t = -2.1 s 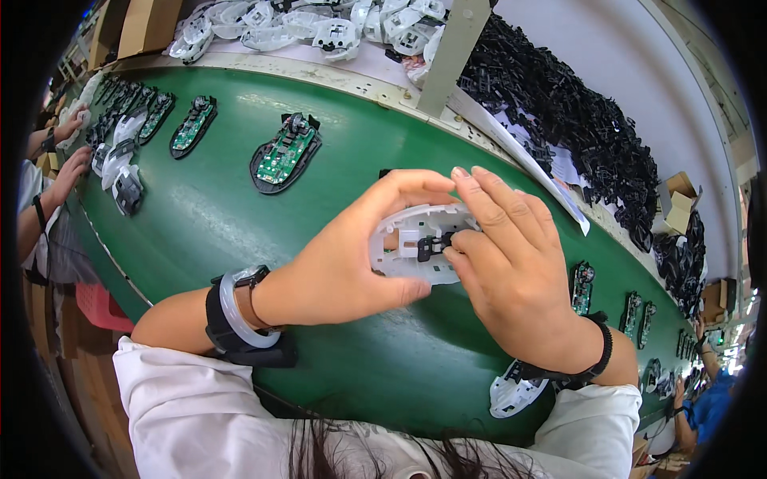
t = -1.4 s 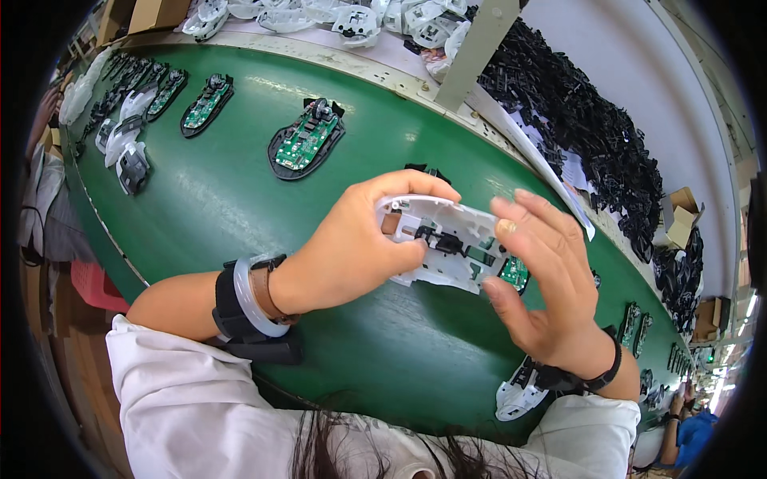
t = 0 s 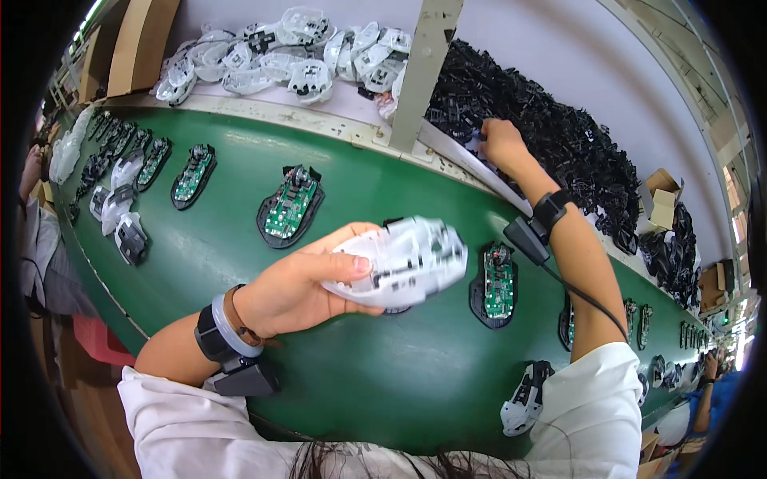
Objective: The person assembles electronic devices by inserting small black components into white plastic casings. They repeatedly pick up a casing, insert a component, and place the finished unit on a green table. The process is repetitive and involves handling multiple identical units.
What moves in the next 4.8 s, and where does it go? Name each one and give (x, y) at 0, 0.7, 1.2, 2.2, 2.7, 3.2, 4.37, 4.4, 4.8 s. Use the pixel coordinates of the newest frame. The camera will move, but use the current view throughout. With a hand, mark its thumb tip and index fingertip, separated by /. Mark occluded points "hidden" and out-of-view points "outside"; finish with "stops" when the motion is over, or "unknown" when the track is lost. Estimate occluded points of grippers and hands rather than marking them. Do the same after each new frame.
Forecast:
white and grey mouse casing: (398, 262) (351, 249) (339, 234) (382, 269) (452, 416) stops
white and grey mouse casing: (131, 237) (131, 237) (131, 237) (131, 237) (131, 237) (131, 237) (309, 265) (320, 263) (348, 244)
black side button piece: hidden (409, 241) (382, 234) (386, 297) hidden hidden hidden hidden hidden
small black plastic insert: hidden hidden hidden hidden hidden hidden (536, 200) (533, 201) (526, 223)
left hand: (363, 265)/(393, 240) (383, 267)/(371, 200) (373, 263)/(334, 169) (377, 312)/(370, 215) (384, 355)/(401, 302) (404, 371)/(425, 336) (252, 209)/(311, 201) (276, 217)/(339, 207) (310, 222)/(372, 224)
right hand: (484, 144)/(485, 134) (412, 260)/(416, 241) (394, 248)/(396, 225) (385, 319)/(384, 222) (539, 310)/(558, 266) (584, 212)/(593, 211) (540, 209)/(539, 197) (535, 208)/(533, 196) (524, 214)/(525, 216)

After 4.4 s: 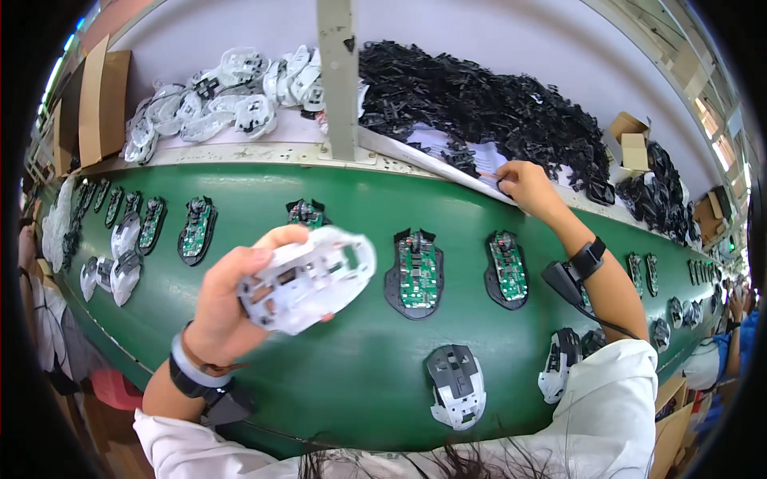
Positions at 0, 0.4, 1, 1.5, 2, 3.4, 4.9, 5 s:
white and grey mouse casing: (307, 280) (330, 260) (350, 284) (336, 288) (335, 290) (316, 289) (325, 267) (329, 272)
small black plastic insert: (501, 180) (492, 204) (356, 280) (348, 286) (344, 288) (322, 290) hidden hidden
left hand: (263, 250)/(315, 229) (293, 247)/(348, 237) (382, 339)/(351, 229) (335, 303)/(342, 247) (339, 305)/(347, 251) (336, 301)/(345, 261) (314, 290)/(338, 254) (317, 292)/(337, 261)
right hand: (505, 186)/(500, 174) (488, 196)/(490, 197) (392, 282)/(387, 269) (383, 296)/(376, 278) (378, 299)/(369, 282) (356, 325)/(330, 307) (474, 167)/(477, 159) (470, 166)/(471, 158)

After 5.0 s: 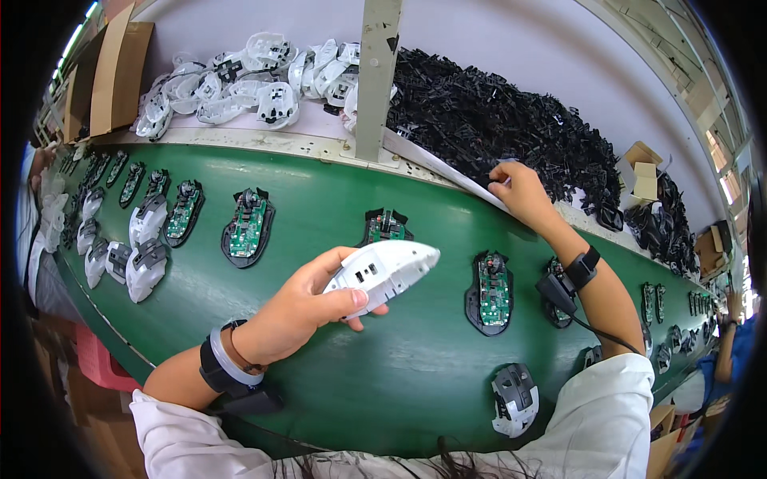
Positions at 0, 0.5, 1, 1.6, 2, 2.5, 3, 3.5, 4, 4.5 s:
white and grey mouse casing: (379, 275) (352, 279) (323, 268) (320, 260) (435, 356) (396, 383) stops
white and grey mouse casing: (278, 104) (278, 104) (278, 104) (278, 104) (278, 104) (278, 104) (265, 101) (250, 98) (311, 249) (351, 239)
black side button piece: hidden (481, 139) (364, 282) (356, 276) hidden hidden hidden hidden hidden hidden
small black plastic insert: hidden hidden hidden hidden hidden hidden hidden (518, 189) (413, 223) (367, 256)
left hand: (370, 294)/(381, 265) (371, 308)/(361, 256) (367, 301)/(348, 244) (347, 290)/(323, 227) (367, 362)/(370, 265) (366, 350)/(384, 321) (253, 91)/(261, 76) (261, 106)/(258, 106) (306, 252)/(322, 226) (325, 269)/(326, 221)
right hand: (495, 184)/(497, 176) (481, 146)/(473, 131) (390, 286)/(383, 271) (361, 296)/(362, 230) (444, 395)/(458, 333) (550, 193)/(550, 186) (573, 169)/(562, 143) (533, 207)/(511, 182) (411, 239)/(402, 200) (385, 263)/(386, 230)

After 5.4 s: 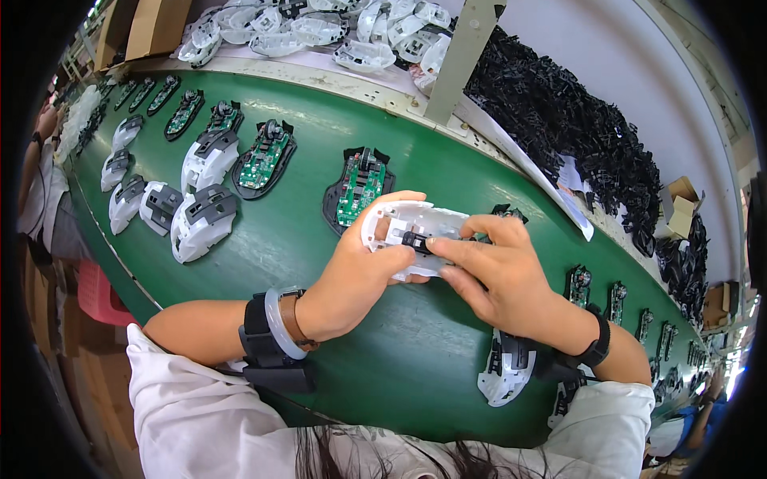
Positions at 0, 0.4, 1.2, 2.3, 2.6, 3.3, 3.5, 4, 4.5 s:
white and grey mouse casing: (417, 239) (423, 246) (395, 245) (422, 250) (408, 243) (390, 237) (387, 220) (380, 210) (440, 299)
black side button piece: hidden hidden hidden hidden hidden (548, 152) (415, 245) (394, 233) hidden
left hand: (417, 255)/(421, 199) (408, 263)/(425, 204) (408, 255)/(418, 215) (413, 289)/(419, 222) (399, 278)/(406, 223) (383, 279)/(387, 205) (394, 259)/(378, 181) (390, 255)/(373, 172) (401, 350)/(419, 208)
right hand: (452, 277)/(442, 252) (446, 261)/(450, 219) (419, 285)/(404, 256) (563, 175)/(565, 165) (555, 163)/(552, 160) (544, 161)/(545, 145) (435, 254)/(440, 226) (409, 252)/(415, 178) (448, 346)/(467, 253)

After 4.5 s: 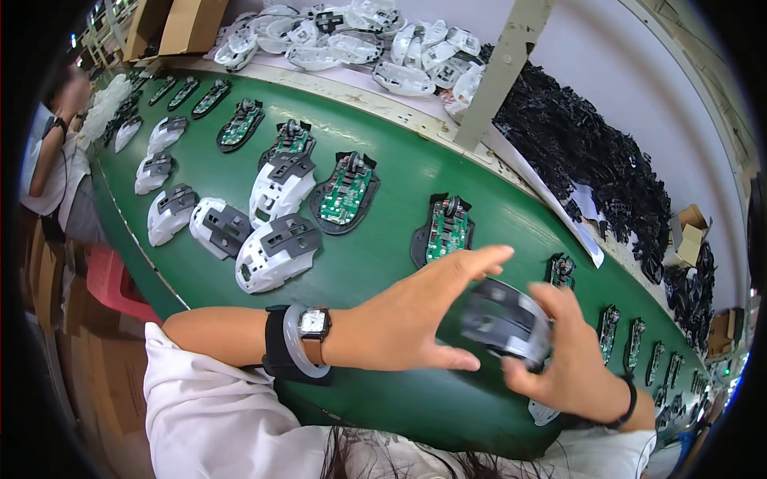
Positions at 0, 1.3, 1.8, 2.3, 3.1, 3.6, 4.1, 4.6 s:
white and grey mouse casing: (506, 323) (527, 369) (540, 369) stops
white and grey mouse casing: (222, 228) (222, 228) (222, 228) (222, 228) (222, 228) (259, 260) (295, 243) (410, 218)
white and grey mouse casing: (278, 251) (329, 168) (411, 87) (391, 80) stops
white and grey mouse casing: (282, 189) (350, 146) hidden hidden (394, 67) stops
small black plastic insert: hidden hidden hidden hidden hidden hidden (624, 237) (505, 280)
left hand: (476, 366)/(509, 251) (312, 199)/(342, 131) (386, 97)/(431, 69) (378, 137)/(434, 77) (369, 342)/(411, 303) (229, 281)/(261, 226) (260, 272)/(305, 219) (378, 193)/(431, 202)
right hand: (507, 362)/(533, 286) (524, 356)/(530, 327) (651, 198)/(656, 188) (623, 204)/(625, 196) (608, 219)/(611, 204) (635, 220)/(636, 214) (630, 243)/(627, 225) (513, 288)/(512, 271)

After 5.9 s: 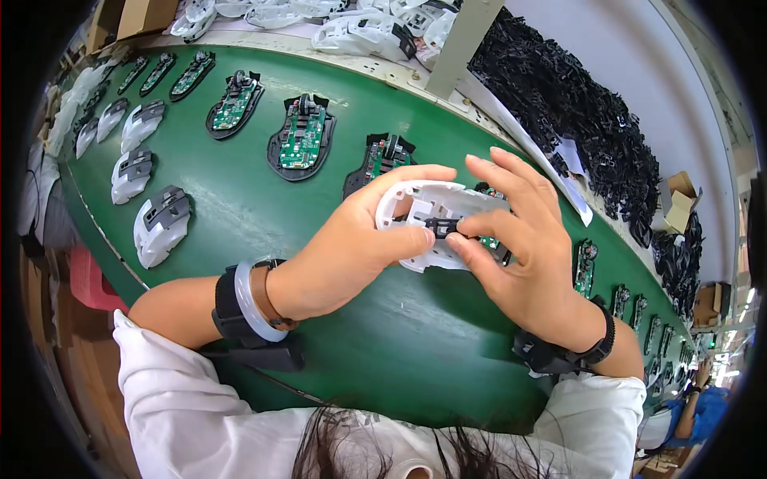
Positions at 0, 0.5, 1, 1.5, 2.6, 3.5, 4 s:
white and grey mouse casing: (437, 225) (431, 237) (417, 226) (440, 248) (436, 211) (421, 233) (412, 217)
small black plastic insert: (442, 226) (438, 238) (434, 246) (429, 256) hidden hidden hidden
black side button piece: hidden hidden hidden hidden (543, 236) (443, 258) (416, 257)
left hand: (433, 234)/(442, 176) (430, 249)/(441, 193) (429, 244)/(436, 204) (400, 237)/(452, 213) (410, 238)/(424, 186) (407, 239)/(404, 197) (417, 274)/(409, 159)
right hand: (463, 243)/(473, 230) (458, 273)/(463, 239) (431, 266)/(420, 246) (557, 137)/(557, 131) (543, 253)/(549, 238) (450, 294)/(446, 272) (434, 273)/(457, 171)

